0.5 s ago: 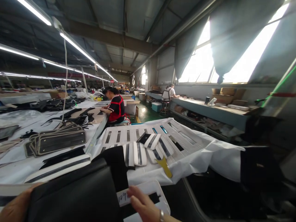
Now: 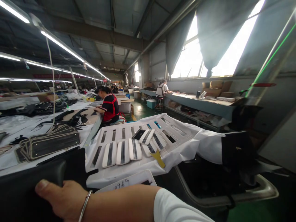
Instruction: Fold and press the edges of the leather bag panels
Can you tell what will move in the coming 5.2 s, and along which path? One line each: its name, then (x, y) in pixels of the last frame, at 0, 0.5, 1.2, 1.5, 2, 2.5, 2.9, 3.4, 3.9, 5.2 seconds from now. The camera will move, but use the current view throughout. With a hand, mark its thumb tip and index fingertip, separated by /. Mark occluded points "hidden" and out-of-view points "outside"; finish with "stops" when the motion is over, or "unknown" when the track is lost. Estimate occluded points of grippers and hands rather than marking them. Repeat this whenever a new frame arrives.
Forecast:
black leather bag: hidden (112, 190) (121, 176) (126, 178) (124, 179) (119, 180) (117, 180) (117, 180) (115, 187) (117, 192)

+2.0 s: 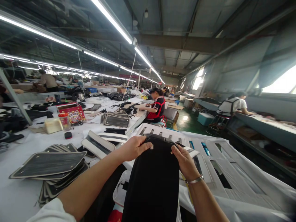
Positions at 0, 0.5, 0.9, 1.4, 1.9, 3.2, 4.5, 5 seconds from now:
black leather bag: (154, 181) (150, 178) (149, 177) (148, 177) (147, 182) (147, 187) (158, 187) (153, 188)
left hand: (152, 144)/(148, 149) (145, 140)/(138, 147) (140, 141)/(135, 149) (145, 144)/(140, 147) (145, 144)/(139, 150) (151, 148)/(141, 152) (157, 148)/(161, 146) (151, 156)/(152, 144)
right hand: (172, 146)/(170, 152) (167, 147)/(166, 151) (166, 147)/(164, 153) (165, 147)/(164, 151) (153, 147)/(152, 138) (154, 146)/(155, 147) (162, 147)/(160, 146) (172, 214)/(163, 206)

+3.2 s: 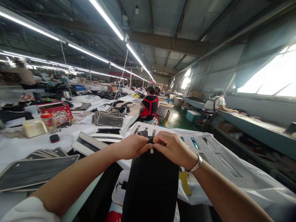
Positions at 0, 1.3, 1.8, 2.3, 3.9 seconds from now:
black leather bag: (152, 184) (162, 183) (156, 184) (147, 179) (145, 159)
left hand: (152, 146)/(143, 150) (159, 145)/(161, 144) (153, 154)/(152, 142) (132, 185)/(131, 168) unknown
right hand: (155, 144)/(157, 145) (163, 144)/(160, 143) (174, 205)/(164, 200) (160, 193)/(155, 190) (157, 164)/(157, 172)

